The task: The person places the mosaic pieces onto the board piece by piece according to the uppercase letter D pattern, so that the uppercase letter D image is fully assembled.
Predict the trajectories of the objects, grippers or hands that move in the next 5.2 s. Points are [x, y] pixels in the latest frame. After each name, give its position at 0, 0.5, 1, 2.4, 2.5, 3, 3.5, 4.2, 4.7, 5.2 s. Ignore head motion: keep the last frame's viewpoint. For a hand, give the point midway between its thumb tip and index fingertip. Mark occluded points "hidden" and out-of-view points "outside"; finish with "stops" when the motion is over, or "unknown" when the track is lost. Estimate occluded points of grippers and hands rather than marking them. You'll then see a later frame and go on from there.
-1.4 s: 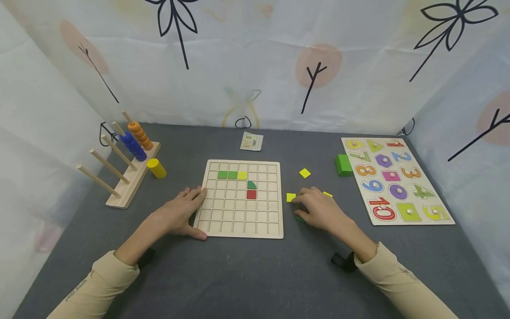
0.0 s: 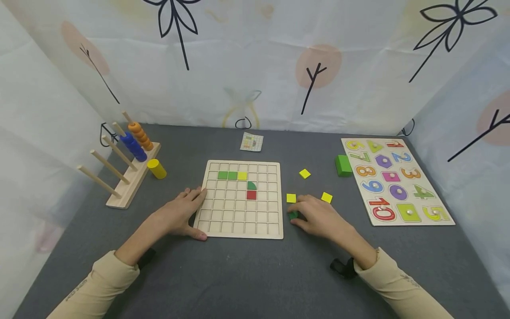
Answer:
green quarter-circle mosaic piece: [293, 215] [279, 211] [259, 209] [249, 206] stops
right hand: [289, 219] [274, 218] [254, 215] [248, 208] [249, 207] [250, 206] [266, 210] [300, 220] [313, 226] [306, 221]

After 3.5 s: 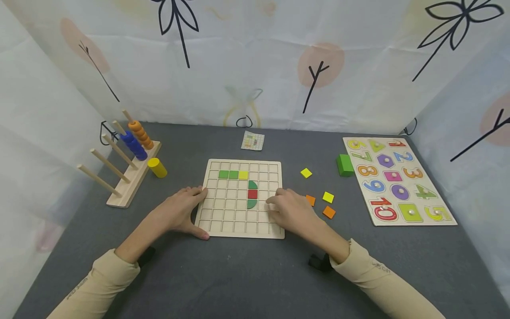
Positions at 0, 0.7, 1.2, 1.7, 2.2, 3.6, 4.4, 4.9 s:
yellow quarter-circle mosaic piece: [318, 222] [318, 222] [318, 222] [309, 220] [296, 214] [263, 209] [240, 215] [240, 214]
right hand: [268, 210] [301, 220] [315, 226] [308, 221] [293, 213] [257, 215] [235, 221] [238, 216]

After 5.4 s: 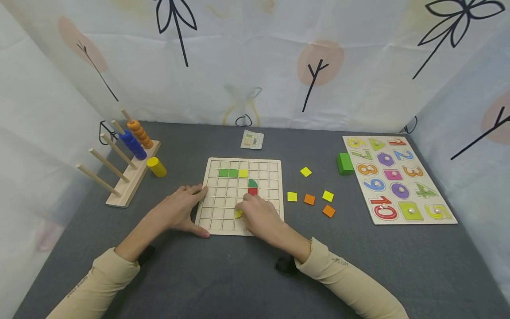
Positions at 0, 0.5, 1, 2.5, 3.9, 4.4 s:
orange square mosaic piece: [309, 198] [309, 198] [309, 198] [308, 199] [264, 201] [238, 207]
right hand: [240, 213] [239, 212] [250, 207] [306, 202] [262, 203] [236, 210]

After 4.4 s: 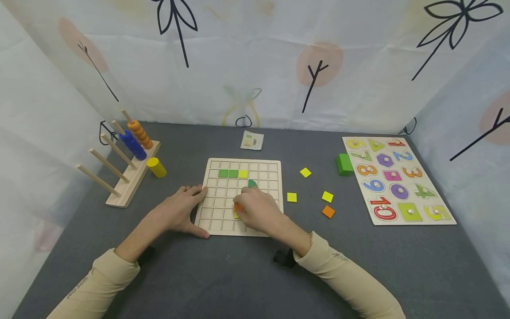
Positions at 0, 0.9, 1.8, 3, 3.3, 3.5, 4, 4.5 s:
orange square mosaic piece: [237, 207] [227, 214] stops
right hand: [236, 211] [227, 214] [228, 213] [296, 209] [315, 212] [321, 213] [318, 213] [316, 213]

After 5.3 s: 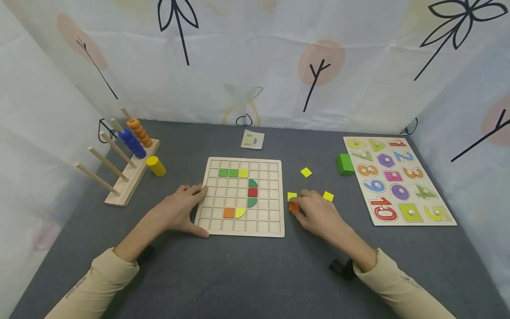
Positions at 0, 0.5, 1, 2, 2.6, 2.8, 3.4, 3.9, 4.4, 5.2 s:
orange square mosaic piece: [294, 206] [269, 205] [241, 207] [217, 213] stops
right hand: [291, 209] [265, 209] [238, 210] [214, 214] [214, 213] [214, 214] [218, 207] [238, 198] [269, 193] [287, 199]

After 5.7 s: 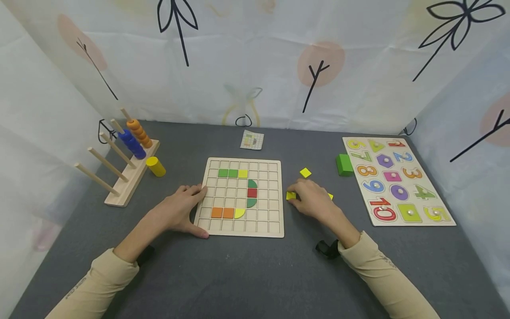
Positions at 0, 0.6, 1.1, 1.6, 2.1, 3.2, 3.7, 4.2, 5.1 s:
yellow square mosaic piece: [291, 196] [288, 194] [276, 194] [260, 198] [240, 200] [217, 202] stops
right hand: [287, 198] [284, 196] [272, 197] [256, 201] [235, 204] [216, 205] [219, 204] [217, 200] [259, 165]

